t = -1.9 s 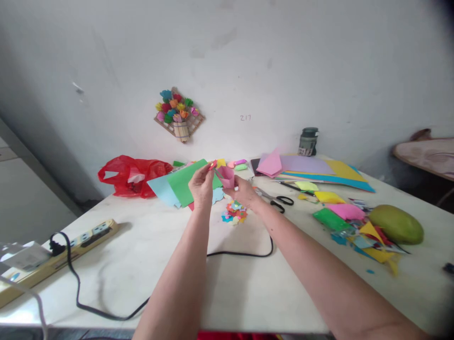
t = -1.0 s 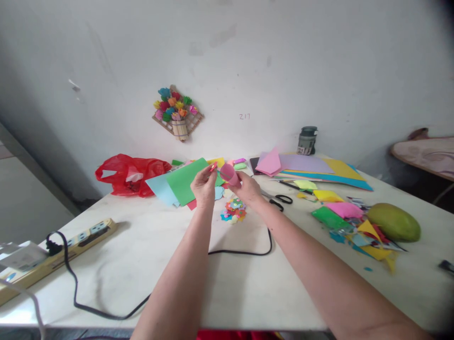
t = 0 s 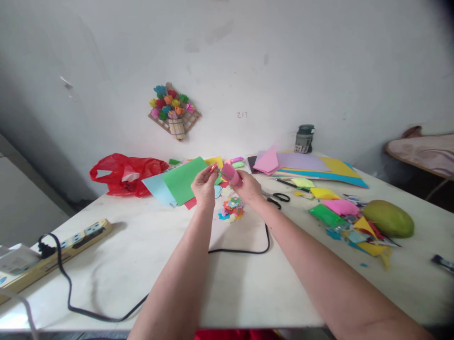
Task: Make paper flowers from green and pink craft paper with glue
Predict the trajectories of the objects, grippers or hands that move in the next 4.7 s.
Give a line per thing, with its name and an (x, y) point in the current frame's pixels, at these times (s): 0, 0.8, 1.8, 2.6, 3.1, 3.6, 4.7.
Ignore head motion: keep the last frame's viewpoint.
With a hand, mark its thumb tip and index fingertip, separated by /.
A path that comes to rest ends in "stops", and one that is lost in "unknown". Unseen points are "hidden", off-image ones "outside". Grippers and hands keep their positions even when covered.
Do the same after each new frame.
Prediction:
pink paper cone: (230, 174) (268, 176) (274, 186) stops
thin green paper stem: (219, 172) (213, 177) (249, 205) (247, 205) (246, 203) (230, 185) hidden
small red paper flower: (214, 167) (203, 169) (226, 178) (223, 180) (224, 180) (224, 182) (227, 186)
left hand: (217, 171)/(212, 167) (207, 173)/(204, 169) (229, 180)/(228, 180) (224, 182)/(225, 182) (225, 182)/(226, 183) (226, 182)/(226, 185) (230, 187)/(230, 188)
right hand: (232, 184)/(233, 173) (273, 183)/(273, 178) (231, 185)/(233, 189) (226, 184)/(227, 188) (226, 184)/(228, 188) (229, 186)/(229, 184) (232, 187)/(232, 186)

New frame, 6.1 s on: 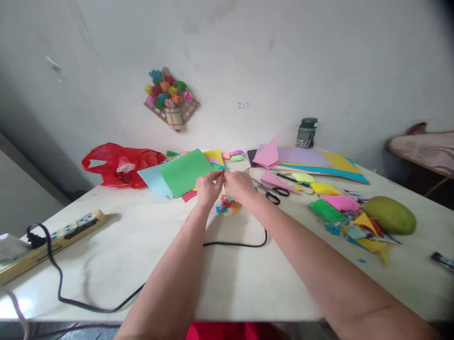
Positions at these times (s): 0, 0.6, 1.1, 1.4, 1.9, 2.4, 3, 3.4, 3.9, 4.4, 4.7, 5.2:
right hand: (227, 179)/(226, 179) (227, 172)/(224, 175) (227, 172)/(228, 175) (227, 174)/(229, 177) (228, 174)/(229, 176) (226, 174)/(228, 177) (224, 172)/(227, 176) (226, 171)/(226, 175) (226, 172)/(226, 175) (225, 172)/(226, 175) (224, 172)/(224, 175) (229, 172)/(225, 163)

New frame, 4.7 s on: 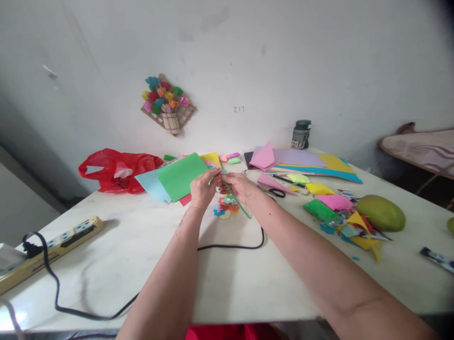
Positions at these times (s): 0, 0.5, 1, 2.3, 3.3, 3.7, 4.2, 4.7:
thin green paper stem: (238, 199) (239, 196) (237, 202) (239, 194) (231, 169) (231, 158) (227, 163) (226, 167)
left hand: (218, 176)/(221, 171) (219, 176)/(222, 173) (222, 176)/(224, 172) (221, 177)/(221, 175) (223, 186)/(223, 186) stops
right hand: (221, 175)/(221, 178) (225, 175)/(222, 166) (223, 176)/(222, 170) (225, 177)/(225, 171) (225, 184)/(224, 184) stops

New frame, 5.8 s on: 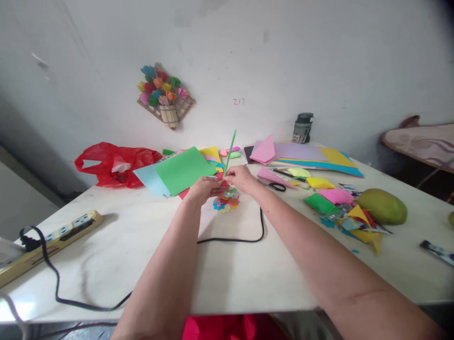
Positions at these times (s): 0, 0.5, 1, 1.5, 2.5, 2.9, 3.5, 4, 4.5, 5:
thin green paper stem: (230, 153) (231, 153) (225, 160) (218, 153) (208, 148) (210, 151) (213, 152) (218, 154) (227, 154) (242, 155)
small red paper flower: (220, 177) (221, 177) (219, 177) (219, 175) (211, 173) (212, 175) (215, 176) (217, 177) (219, 177) (221, 176)
white hot glue gun: hidden hidden (243, 178) (243, 178) (245, 163) (251, 164) (248, 169) (248, 169) (252, 166) (250, 164)
left hand: (225, 182)/(225, 183) (225, 182)/(224, 184) (220, 181)/(223, 182) (217, 176)/(218, 176) (211, 174)/(213, 174) (212, 175)/(213, 177) (214, 176)/(215, 178) (217, 176)/(216, 180) (222, 178)/(219, 183) (227, 180)/(222, 184)
right hand: (225, 178)/(225, 180) (225, 179)/(225, 180) (255, 170)/(252, 171) (254, 175)/(254, 174) (241, 168)/(248, 161) (244, 170)/(244, 168) (241, 177)/(244, 185) (240, 178)/(242, 179) (242, 171)/(243, 169) (240, 166)/(237, 166)

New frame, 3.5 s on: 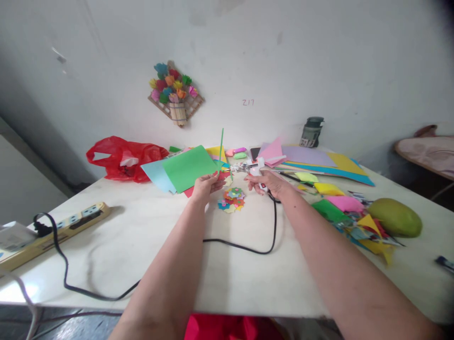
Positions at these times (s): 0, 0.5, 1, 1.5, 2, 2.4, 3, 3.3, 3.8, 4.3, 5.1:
thin green paper stem: (221, 151) (226, 153) (235, 154) (250, 156) (254, 159) (244, 182) (246, 194) (240, 194) (239, 191) stops
left hand: (221, 175)/(221, 177) (224, 176)/(222, 179) (229, 178)/(226, 182) (234, 180)/(229, 184) (234, 179)/(229, 184) (232, 178)/(228, 180) (227, 175)/(225, 177) (225, 174)/(223, 176) stops
right hand: (249, 178)/(251, 186) (247, 179)/(249, 180) (249, 171)/(250, 170) (248, 167)/(244, 166) (246, 171)/(243, 169) (242, 172)/(241, 169) (237, 173)/(237, 170) (240, 174)/(239, 172) (243, 172)/(245, 178) (242, 175)/(246, 181) (241, 177)/(250, 183)

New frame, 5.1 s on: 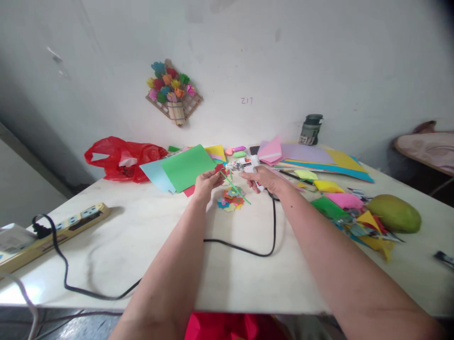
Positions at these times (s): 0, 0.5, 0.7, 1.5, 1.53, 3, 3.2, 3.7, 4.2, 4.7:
thin green paper stem: (236, 188) (236, 189) (233, 190) (226, 186) (226, 186) (250, 176) (250, 175) stops
white hot glue gun: (250, 166) (251, 166) (252, 165) (240, 174) (240, 174) hidden hidden hidden hidden hidden
right hand: (240, 175)/(249, 182) (240, 174)/(249, 180) (243, 171)/(246, 177) (248, 181)/(247, 174) (248, 182)/(247, 176) (232, 171)/(229, 173) stops

